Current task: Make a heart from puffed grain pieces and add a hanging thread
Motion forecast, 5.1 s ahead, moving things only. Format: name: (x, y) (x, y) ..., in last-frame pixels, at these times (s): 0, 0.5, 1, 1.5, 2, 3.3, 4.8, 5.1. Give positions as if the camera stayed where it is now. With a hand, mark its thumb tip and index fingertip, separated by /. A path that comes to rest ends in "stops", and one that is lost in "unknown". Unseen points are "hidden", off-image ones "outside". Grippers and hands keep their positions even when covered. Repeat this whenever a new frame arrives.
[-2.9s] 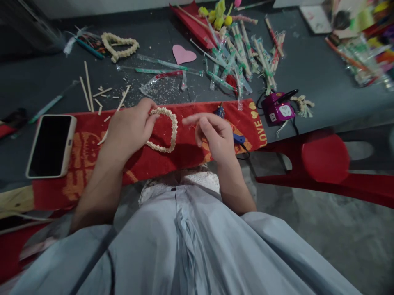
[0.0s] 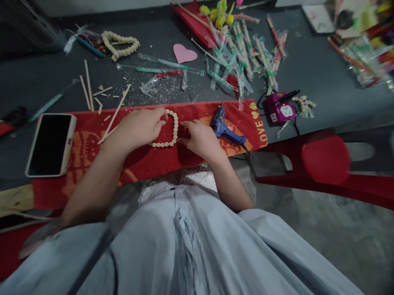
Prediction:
left hand: (162, 121)/(165, 121) (172, 117)/(173, 123) (165, 119)/(171, 124) (163, 117)/(170, 118) (161, 115)/(166, 115) (166, 121)/(175, 124) (171, 141)/(167, 146) (163, 139)/(161, 140)
right hand: (182, 139)/(180, 126) (182, 138)/(180, 129) (178, 133)/(177, 137) (188, 134)/(193, 142) (170, 152)/(172, 159) (170, 138)/(178, 146) (186, 136)/(190, 147) (181, 140)/(182, 147)

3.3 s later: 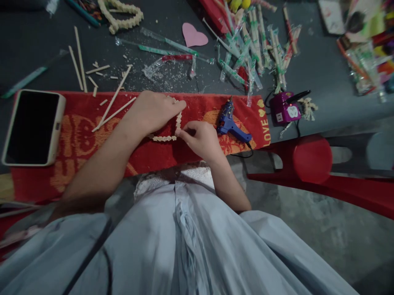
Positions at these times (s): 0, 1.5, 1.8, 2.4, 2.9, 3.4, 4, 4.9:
left hand: (171, 111)/(179, 116) (175, 133)/(169, 139) (166, 131)/(164, 132) (167, 132)/(165, 134) (175, 150)/(173, 153) (175, 154)/(172, 157) (185, 161)/(183, 165) (169, 157)/(178, 156)
right hand: (174, 130)/(181, 139) (196, 130)/(196, 141) (187, 134)/(186, 141) (181, 135)/(173, 134) (179, 141)/(179, 137) (180, 137)/(179, 140) (181, 146)/(183, 152) (185, 147)/(185, 150)

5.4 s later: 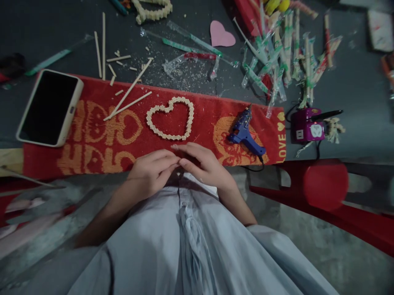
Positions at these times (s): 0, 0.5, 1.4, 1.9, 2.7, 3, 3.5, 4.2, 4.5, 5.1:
left hand: (174, 160)/(182, 162) (165, 141)/(168, 137) (175, 140)/(172, 143) (183, 139)/(179, 143) (181, 139)/(179, 145) (181, 138)/(180, 144) (184, 137)/(179, 146) (182, 140)/(180, 140) (168, 144)/(168, 138) (158, 167)/(159, 167)
right hand: (177, 163)/(170, 157) (184, 155)/(185, 163) (198, 136)/(192, 133) (196, 134)/(188, 136) (198, 133)/(188, 141) (198, 134)/(188, 135) (196, 136)/(194, 143) (196, 137)/(195, 142) (199, 141)/(197, 145) (191, 173)/(190, 177)

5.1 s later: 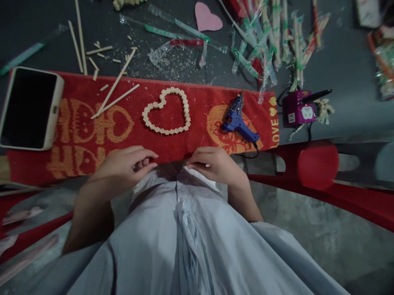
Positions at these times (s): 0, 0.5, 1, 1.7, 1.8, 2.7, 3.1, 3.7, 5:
large cream heart frame of small glued pieces: (167, 111) (167, 111) (169, 112) (173, 101) (175, 101) (174, 99) (170, 93) (170, 93) (196, 111)
left hand: (153, 163)/(155, 163) (137, 127)/(138, 127) (147, 111)/(145, 116) (147, 89)/(144, 89) (148, 87)/(145, 86) (151, 83)/(148, 84) (145, 77)/(141, 78) (143, 79)/(141, 78) (156, 79)/(151, 79)
right hand: (187, 165)/(187, 169) (195, 156)/(192, 161) (195, 138)/(190, 141) (193, 138)/(189, 142) (196, 134)/(191, 136) (190, 120)/(184, 120) (187, 116)/(182, 113) (186, 117)/(182, 115) (162, 125)/(169, 126)

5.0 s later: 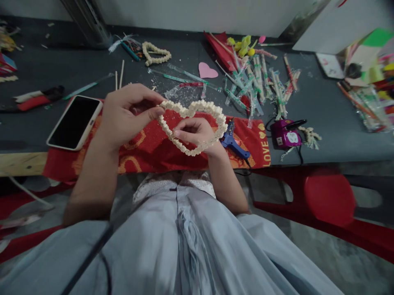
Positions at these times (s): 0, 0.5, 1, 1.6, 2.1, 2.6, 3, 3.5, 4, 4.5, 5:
large cream heart frame of small glued pieces: (192, 127) (192, 132) (188, 123) (184, 126) (181, 131) (172, 85) (173, 65) (174, 73) (165, 77) (172, 90) (190, 103)
left hand: (166, 105)/(164, 105) (170, 111)/(169, 112) (162, 102)/(160, 103) (158, 105)/(158, 103) (161, 115)/(161, 109) (139, 83)/(134, 74) (138, 70)/(134, 63) (149, 72)/(141, 70) (145, 72)/(133, 74) (148, 85)/(140, 85) (165, 93)/(157, 92)
right hand: (167, 134)/(173, 137) (167, 135)/(175, 137) (206, 106)/(201, 116) (170, 139)/(176, 142) (168, 147)/(172, 145) (186, 112)/(192, 118) (161, 122)/(174, 122) (160, 122)/(164, 125) (249, 114)/(246, 120) (216, 85)/(218, 91) (157, 99)/(168, 95)

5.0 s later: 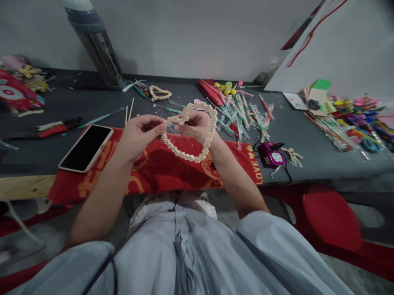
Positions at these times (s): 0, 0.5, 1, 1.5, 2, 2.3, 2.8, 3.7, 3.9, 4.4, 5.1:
large cream heart frame of small glued pieces: (190, 132) (185, 128) (180, 129) (187, 133) (191, 135) (186, 133) (182, 133) (188, 139) (187, 138) (182, 134) (172, 137)
left hand: (172, 126)/(164, 124) (166, 124)/(159, 122) (163, 126)/(157, 122) (171, 129)/(163, 125) (173, 130)/(166, 128) (168, 129)/(162, 126) (165, 128)/(157, 125) (170, 133)/(162, 128) (169, 132)/(162, 128) (166, 129)/(156, 126) (153, 132)/(149, 128)
right hand: (166, 130)/(173, 126) (199, 113)/(203, 118) (242, 109)/(244, 115) (187, 125)/(192, 119) (195, 114)/(195, 123) (228, 103)/(226, 110) (214, 121)/(213, 126) (203, 122)/(205, 133) (202, 121)/(205, 131) (221, 106)/(217, 116) (277, 105)/(273, 113)

